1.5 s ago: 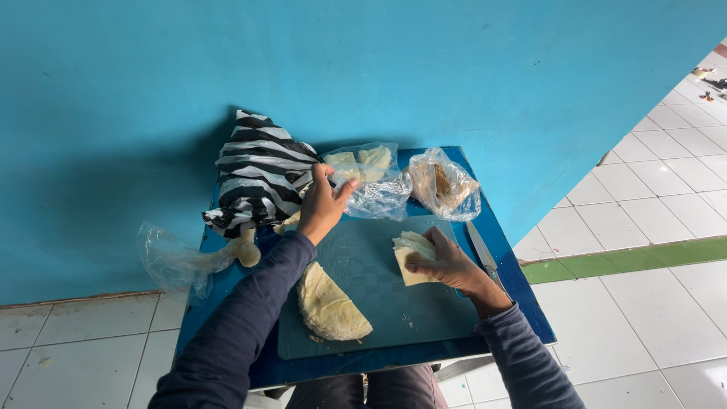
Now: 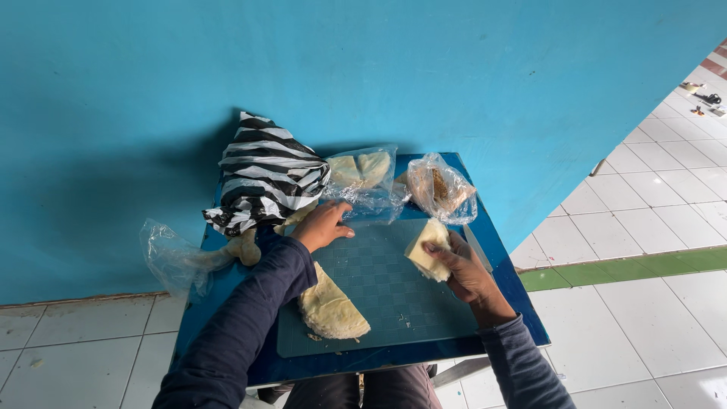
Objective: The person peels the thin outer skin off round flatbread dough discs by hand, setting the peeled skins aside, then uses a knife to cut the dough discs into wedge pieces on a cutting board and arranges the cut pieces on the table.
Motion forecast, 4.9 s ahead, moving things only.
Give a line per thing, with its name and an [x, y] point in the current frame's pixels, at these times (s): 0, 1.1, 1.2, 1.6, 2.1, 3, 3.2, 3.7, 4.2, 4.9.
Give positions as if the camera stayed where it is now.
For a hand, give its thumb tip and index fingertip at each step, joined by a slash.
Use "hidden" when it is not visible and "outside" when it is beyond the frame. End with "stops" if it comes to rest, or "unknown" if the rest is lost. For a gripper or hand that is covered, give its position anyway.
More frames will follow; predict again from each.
quarter wedge of stacked dough sheets: [428, 249] [374, 248] [374, 217] [351, 213] [343, 202] [336, 204] [336, 200] [338, 205] stops
clear plastic bag of dough wedges: [366, 189] [362, 190] [368, 194] [367, 197] [357, 199] [355, 205] [351, 208] [355, 207] [355, 209] [361, 209]
left hand: [361, 230]/[356, 212] [371, 221]/[371, 219] [375, 241]/[378, 236] [378, 243]/[379, 238] [374, 247]/[376, 240] [375, 252]/[375, 246] [374, 257]/[374, 252] [374, 259]/[374, 252] [380, 255]/[380, 249] [388, 262]/[387, 256]
right hand: [430, 249]/[428, 231] [362, 219]/[362, 199] [372, 199]/[371, 185] [341, 220]/[336, 194] [329, 200]/[325, 180] [335, 197]/[339, 176] [329, 196]/[336, 171] [341, 201]/[347, 179] [331, 220]/[341, 188] [339, 195]/[337, 191]

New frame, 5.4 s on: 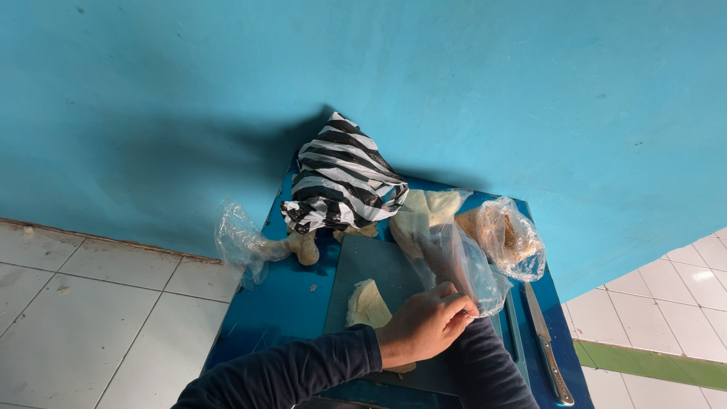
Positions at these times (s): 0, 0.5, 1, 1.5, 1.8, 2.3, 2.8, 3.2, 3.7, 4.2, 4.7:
quarter wedge of stacked dough sheets: [409, 234] [419, 250] stops
clear plastic bag of dough wedges: [444, 247] [456, 273] [456, 278] [461, 272] stops
half-round stack of dough sheets: [374, 320] [374, 320] [380, 332] [386, 334] [393, 330] [407, 330] [408, 324] [402, 323] stops
kitchen knife: [546, 341] [546, 341] [546, 341] [546, 341] [546, 341] [546, 341] [546, 341] [550, 349] outside [414, 387] [414, 387]
left hand: [469, 318]/[470, 311] [410, 283]/[410, 267] [376, 316]/[361, 283] [387, 322]/[391, 290] [400, 322]/[398, 300] [387, 326]/[378, 315] [383, 317]/[378, 299] [374, 330]/[390, 299] [374, 333]/[420, 313] [370, 330]/[418, 312] [371, 328]/[417, 313]
right hand: [418, 233]/[431, 224] [436, 275]/[436, 254] [485, 351]/[479, 332] [406, 365]/[424, 318] [403, 351]/[401, 331] [423, 316]/[424, 298] [530, 341]/[538, 322] [544, 354]/[555, 353] outside [418, 403]/[431, 384] [413, 397]/[423, 395]

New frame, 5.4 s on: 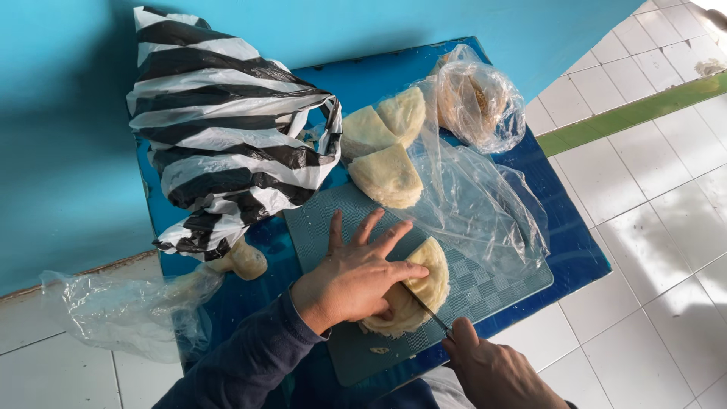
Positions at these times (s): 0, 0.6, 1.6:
right hand: [444, 347]/[458, 340] [441, 342]/[457, 339] [464, 349]/[467, 319]

